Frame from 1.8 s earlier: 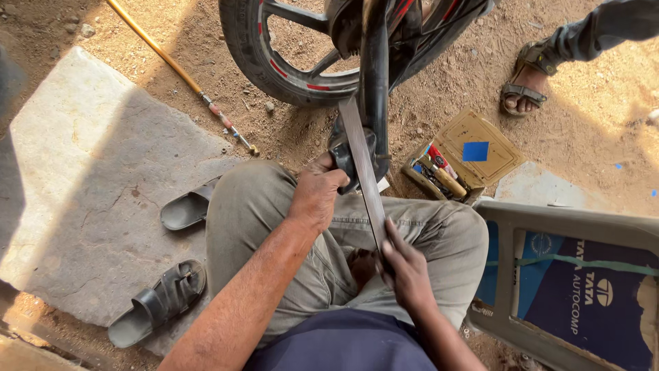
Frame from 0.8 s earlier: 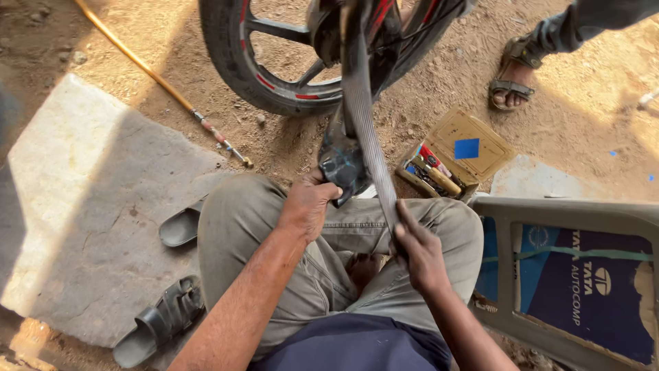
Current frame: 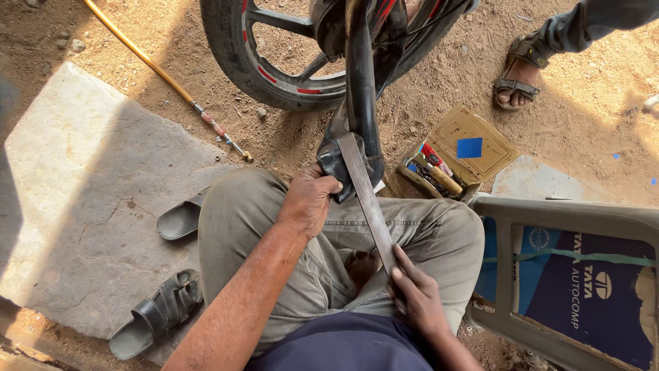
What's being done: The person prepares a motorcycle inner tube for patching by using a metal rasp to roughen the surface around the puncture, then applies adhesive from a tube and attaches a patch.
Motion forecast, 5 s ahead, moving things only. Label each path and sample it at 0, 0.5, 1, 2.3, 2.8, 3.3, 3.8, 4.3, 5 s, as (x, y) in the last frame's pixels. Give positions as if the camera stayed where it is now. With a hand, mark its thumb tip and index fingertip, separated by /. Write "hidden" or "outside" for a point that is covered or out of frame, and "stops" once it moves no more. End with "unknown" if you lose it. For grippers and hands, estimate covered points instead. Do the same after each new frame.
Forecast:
long metal rasp: (370, 206) (375, 185) (359, 123) (362, 152) (342, 95) (333, 94) (344, 156) (359, 202) (340, 154)
left hand: (338, 185)/(344, 171) (339, 185)/(344, 173) (340, 183)/(344, 168) (333, 175)/(332, 156) (332, 176)/(335, 156) (335, 177)/(337, 165) (335, 178)/(339, 163) (332, 173)/(332, 165) (332, 172)/(332, 162)
right hand: (393, 263)/(393, 237) (403, 250)/(405, 223) (383, 204)/(386, 178) (388, 220)/(387, 194) (366, 181)/(368, 155) (358, 190)/(361, 163) (365, 231)/(367, 205) (381, 254)/(382, 228) (358, 228)/(360, 204)

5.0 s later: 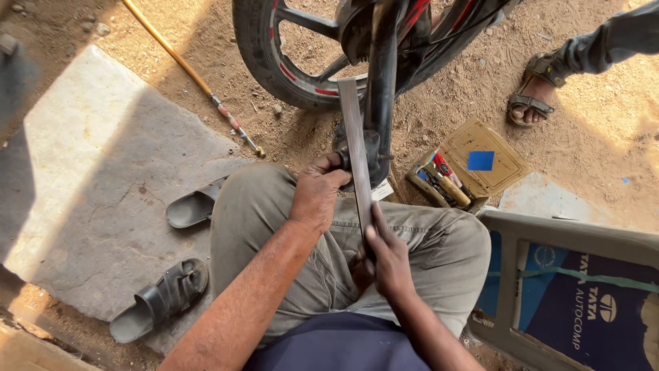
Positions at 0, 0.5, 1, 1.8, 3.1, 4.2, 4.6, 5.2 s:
long metal rasp: (358, 160) (371, 210) (375, 202) (360, 160) (359, 128) (374, 214) (388, 162) (385, 170)
black rubber inner tube: (378, 122) (380, 124) (377, 123) (381, 123) (383, 131) (381, 129) (370, 134) (386, 123)
left hand: (350, 176)/(351, 167) (349, 176)/(351, 166) (348, 177)/(348, 164) (350, 184)/(355, 169) (350, 188)/(357, 179) (357, 188)/(359, 179) (359, 189)/(359, 180) (356, 194)/(359, 182)
right hand: (372, 234)/(375, 210) (387, 265)/(388, 238) (396, 259)/(398, 233) (375, 232)/(378, 206) (376, 206)/(380, 181) (393, 269)/(395, 243) (403, 233)/(408, 208) (403, 237)/(407, 212)

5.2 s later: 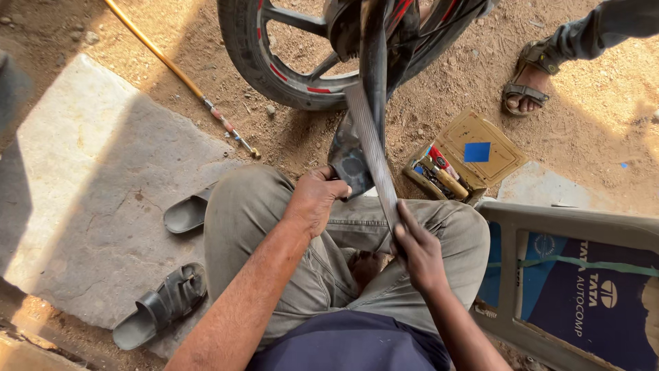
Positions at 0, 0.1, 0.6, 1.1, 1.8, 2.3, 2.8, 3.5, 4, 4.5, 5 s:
long metal rasp: (377, 163) (373, 202) (374, 158) (372, 103) (418, 95) outside outside hidden hidden hidden (652, 357)
black rubber inner tube: (375, 115) (371, 119) (356, 126) (355, 122) (369, 115) (377, 110) (379, 113) (363, 108) (369, 98) (364, 109) (359, 114)
red and white adhesive tube: (441, 160) (441, 160) (441, 160) (441, 160) (441, 160) (441, 160) (441, 160) (441, 160) (426, 151) (434, 142) (351, 196)
left hand: (348, 188)/(351, 176) (347, 188)/(351, 178) (345, 186)/(350, 175) (344, 187)/(349, 173) (346, 188)/(352, 175) (339, 177)/(344, 160) (338, 169)/(349, 153) (319, 135)/(335, 139) (328, 134)/(342, 142) (322, 141)/(340, 164) (334, 166)/(337, 158)
right hand: (397, 229)/(401, 204) (397, 262)/(398, 236) (392, 227)/(395, 202) (384, 187)/(389, 162) (418, 180)/(422, 159) outside outside/(628, 317) (432, 162)/(440, 162) (423, 165)/(435, 164) (438, 169)/(435, 155) (393, 179)/(386, 185)

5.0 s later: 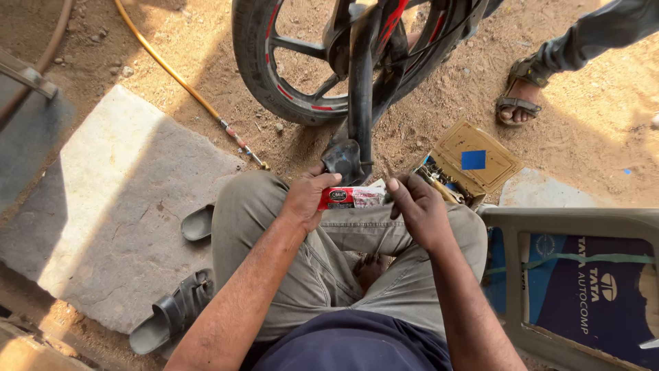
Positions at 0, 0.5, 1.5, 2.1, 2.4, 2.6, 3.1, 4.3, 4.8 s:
red and white adhesive tube: (351, 197) (349, 201) (346, 201) (352, 227) (377, 181) (388, 156) (374, 143) (377, 142) (395, 136)
left hand: (337, 176)/(341, 169) (336, 183)/(338, 171) (332, 185)/(333, 170) (342, 180)/(342, 168) (329, 163)/(338, 165) (326, 164)/(337, 164) (323, 160)/(336, 163) stops
right hand: (390, 183)/(386, 191) (373, 192)/(389, 201) (381, 202)/(379, 196) (351, 214)/(349, 226) (385, 181)/(385, 190) (392, 145)/(390, 158) (370, 138)/(373, 147) (370, 139)/(375, 148) (420, 126)/(400, 141)

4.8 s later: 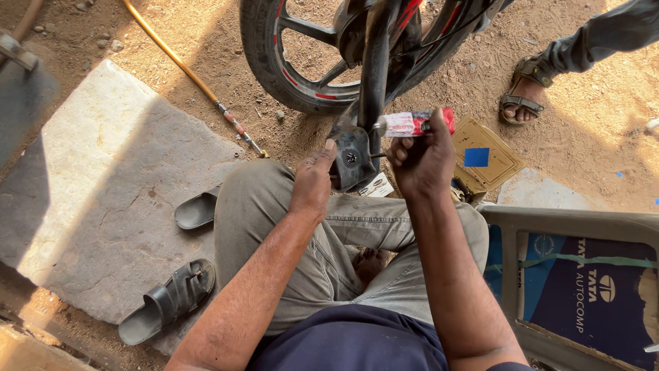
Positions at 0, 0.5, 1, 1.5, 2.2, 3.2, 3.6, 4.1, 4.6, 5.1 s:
red and white adhesive tube: (414, 124) (344, 180) (350, 177) (352, 182) (354, 185) (356, 179) (465, 136) (401, 144) (388, 139) (390, 136)
left hand: (332, 144)/(347, 153) (366, 174)/(361, 153) (358, 184)/(353, 160) (355, 189)/(341, 149) (354, 193)/(343, 151) (361, 194)/(350, 155) (327, 139)/(339, 143) (346, 162)/(352, 148) (350, 167)/(358, 152) (351, 169)/(358, 151)
right hand: (439, 114)/(417, 129) (369, 201)/(346, 221) (384, 179)/(383, 175) (365, 180)/(363, 173) (353, 171)/(375, 179) (356, 184)/(370, 173) (441, 163)/(441, 139) (376, 154)/(383, 149) (365, 153)/(373, 149) (367, 151)/(373, 149)

